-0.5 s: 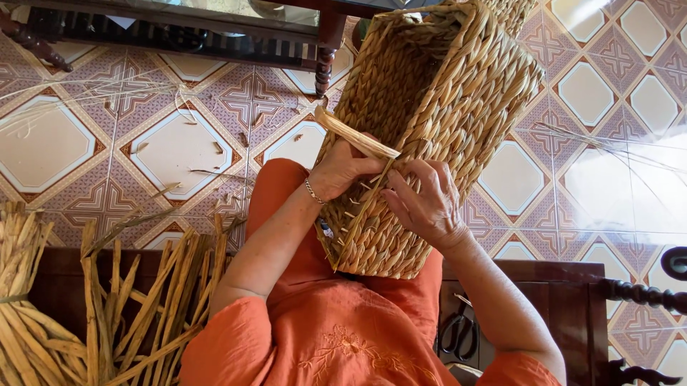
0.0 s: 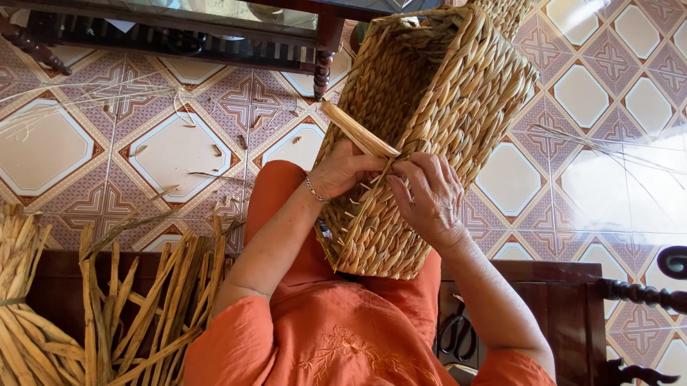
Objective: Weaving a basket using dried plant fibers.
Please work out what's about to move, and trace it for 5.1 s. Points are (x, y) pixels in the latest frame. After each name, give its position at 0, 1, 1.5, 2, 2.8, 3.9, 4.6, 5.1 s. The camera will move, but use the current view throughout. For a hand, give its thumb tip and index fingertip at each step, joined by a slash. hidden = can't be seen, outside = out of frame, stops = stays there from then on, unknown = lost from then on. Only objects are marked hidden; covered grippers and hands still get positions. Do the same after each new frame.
rectangular woven basket: (427, 129) (424, 135) (423, 139) (420, 140) (413, 137) (455, 157) (441, 149) (430, 123)
dried plant fiber strand: (354, 130) (441, 266) (439, 259) (410, 245) (397, 171) stops
left hand: (381, 160)/(388, 150) (380, 181)/(377, 181) (382, 171)/(385, 148) (379, 175)/(380, 164) (355, 145)/(362, 147) (377, 261)/(374, 257) (370, 236)/(377, 225) (345, 208)/(354, 193)
right hand: (391, 176)/(399, 166) (499, 358)/(498, 360) (418, 203)/(401, 225) (398, 222)/(403, 237) (385, 184)/(385, 161) (495, 211)/(497, 190) (486, 184)/(490, 168) (463, 162)/(481, 143)

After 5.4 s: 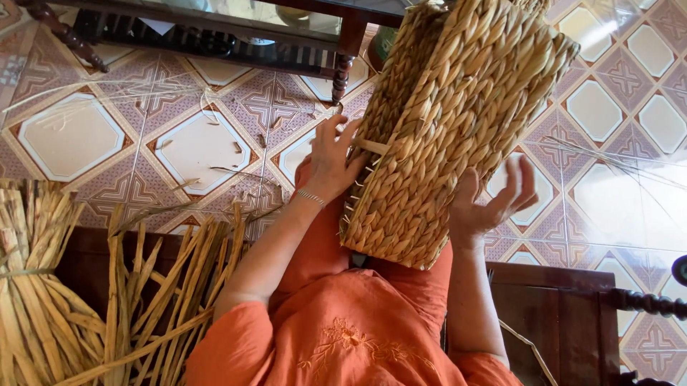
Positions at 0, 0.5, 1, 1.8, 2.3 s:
dried plant fiber strand: (369, 146) (318, 137) (327, 153) (324, 147) (321, 155)
left hand: (361, 156)/(358, 121) (288, 118)/(266, 113) (365, 166)/(370, 157) (379, 168)/(379, 153) (375, 163)/(379, 155)
right hand: (478, 168)/(512, 159) (384, 173)/(409, 164) (388, 175)/(413, 169) (390, 175)/(399, 172) (386, 183)/(397, 168)

